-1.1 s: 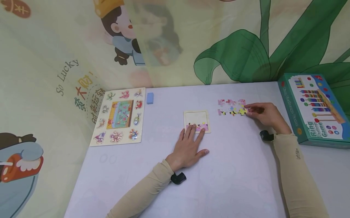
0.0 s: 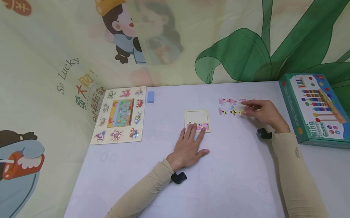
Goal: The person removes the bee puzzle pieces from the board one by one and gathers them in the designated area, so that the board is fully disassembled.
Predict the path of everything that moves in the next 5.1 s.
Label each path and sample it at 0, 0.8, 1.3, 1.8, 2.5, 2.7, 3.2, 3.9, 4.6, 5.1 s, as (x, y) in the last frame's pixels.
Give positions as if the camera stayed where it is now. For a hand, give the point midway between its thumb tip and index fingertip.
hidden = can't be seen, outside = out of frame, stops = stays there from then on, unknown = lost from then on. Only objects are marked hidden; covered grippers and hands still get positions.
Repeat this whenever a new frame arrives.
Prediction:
pink corner puzzle piece with bee stripe: (190, 125) (190, 125) (190, 125) (190, 125) (191, 126) (190, 126) (191, 125) (202, 116) (217, 113) (222, 118)
right hand: (242, 108) (207, 114) (196, 119) (191, 122) (189, 124) (189, 124) (189, 124) (200, 112) (218, 113) (224, 119)

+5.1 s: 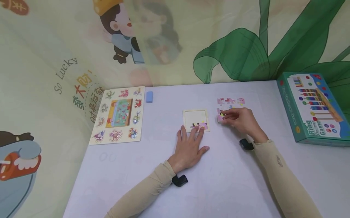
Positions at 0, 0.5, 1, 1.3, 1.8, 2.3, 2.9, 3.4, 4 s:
pink puzzle piece with black tab: (196, 126) (196, 126) (196, 126) (196, 126) (196, 126) (196, 126) (196, 126) (196, 126) (203, 121)
right hand: (223, 118) (224, 123) (224, 123) (224, 120) (212, 119) (198, 123) (196, 125) (196, 125) (204, 118)

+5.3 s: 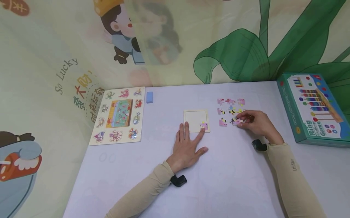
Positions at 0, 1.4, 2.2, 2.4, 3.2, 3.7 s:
right hand: (237, 122) (219, 123) (201, 128) (201, 128) (200, 126) (205, 125)

